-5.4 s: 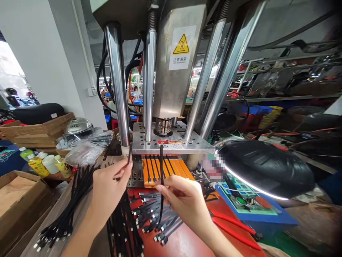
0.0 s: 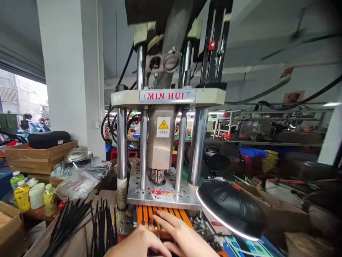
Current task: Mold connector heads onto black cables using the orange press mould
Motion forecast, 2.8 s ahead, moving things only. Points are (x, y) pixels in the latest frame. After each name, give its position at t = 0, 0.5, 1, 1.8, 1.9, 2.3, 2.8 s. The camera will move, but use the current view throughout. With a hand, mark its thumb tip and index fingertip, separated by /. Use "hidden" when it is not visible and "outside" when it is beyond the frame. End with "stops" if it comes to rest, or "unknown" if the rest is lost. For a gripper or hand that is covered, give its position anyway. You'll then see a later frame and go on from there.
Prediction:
right hand: (164, 243)/(154, 220) (160, 224)/(153, 220) (170, 235)/(163, 223) (186, 222)/(179, 211) (179, 227)/(175, 211) (180, 219)/(175, 214) (181, 223)/(178, 226)

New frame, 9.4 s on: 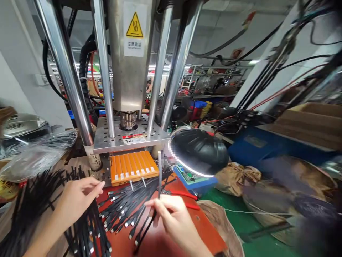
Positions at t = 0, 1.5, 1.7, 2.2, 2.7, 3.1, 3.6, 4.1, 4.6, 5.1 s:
black flat USB cable: (88, 203) (114, 176) (115, 181) (118, 171) (113, 166) (125, 184) (117, 181) (117, 167) (115, 165) (114, 164)
black flat USB cable: (158, 198) (110, 185) (111, 186) (112, 188) (126, 168) (112, 191) (116, 182) (120, 166) (118, 164) (117, 163)
left hand: (104, 182)/(103, 187) (115, 172)/(107, 153) (118, 175)/(121, 173) (123, 172)/(125, 175) (117, 171)/(118, 181) (128, 189)/(130, 196) (127, 191)/(128, 197) (117, 194)/(118, 200) (120, 191)/(122, 175) (126, 184)/(123, 170)
right hand: (154, 199)/(146, 211) (116, 179)/(125, 195) (115, 184)/(124, 199) (113, 189)/(123, 203) (141, 163)/(142, 175) (125, 182)/(131, 199) (117, 180)/(123, 189) (118, 148)/(119, 151) (125, 182)/(120, 178) (123, 187)/(120, 173)

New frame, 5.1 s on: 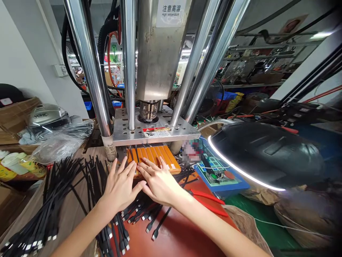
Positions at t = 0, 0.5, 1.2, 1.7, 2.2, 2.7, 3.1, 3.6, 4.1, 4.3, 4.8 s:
black flat USB cable: (137, 156) (139, 162) (144, 158) stops
black flat USB cable: hidden hidden hidden (92, 179) (107, 186) (136, 194) (143, 202) (150, 156) (144, 154) (143, 155) (142, 152)
black flat USB cable: hidden hidden hidden (170, 196) (176, 195) (153, 195) (149, 197) (153, 156) (149, 154) stops
left hand: (143, 178)/(139, 163) (136, 145)/(133, 146) (103, 165)/(97, 171) (96, 161)/(93, 172) (109, 164)/(110, 159) (141, 193)/(147, 190) (159, 193)/(151, 199) (147, 176)/(149, 173) (144, 180)/(149, 168) (148, 185)/(149, 167) (157, 172)/(147, 157)
right hand: (140, 180)/(136, 166) (133, 149)/(134, 145) (183, 169)/(189, 178) (184, 170)/(183, 182) (172, 191)/(169, 203) (148, 203)/(155, 210) (144, 203)/(144, 207) (146, 158)/(151, 169) (143, 140)/(146, 145) (150, 160)/(148, 158) (149, 168)/(145, 156)

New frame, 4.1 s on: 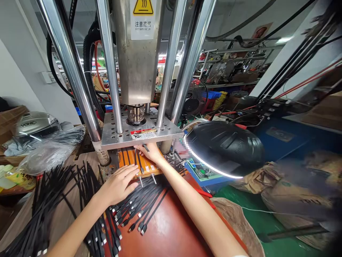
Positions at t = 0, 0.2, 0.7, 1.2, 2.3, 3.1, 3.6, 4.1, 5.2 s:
black flat USB cable: (135, 157) (134, 158) (133, 155) (136, 165) (137, 160) stops
black flat USB cable: (139, 157) (139, 156) (137, 155) (141, 164) (142, 159) stops
black flat USB cable: hidden hidden hidden hidden hidden (132, 203) (140, 171) (149, 158) (147, 156)
black flat USB cable: hidden hidden hidden hidden (160, 192) (145, 199) (144, 171) (153, 159) (152, 159)
left hand: (135, 183)/(140, 170) (140, 187)/(140, 170) (147, 174)/(138, 160) (137, 143)/(133, 143) unknown
right hand: (133, 143)/(137, 148) (141, 163)/(138, 161) (140, 171)/(136, 159) (134, 147)/(134, 145) (170, 167)/(174, 179) (143, 191)/(149, 206) (144, 194)/(152, 210) (145, 145)/(150, 153) (148, 154)/(143, 148)

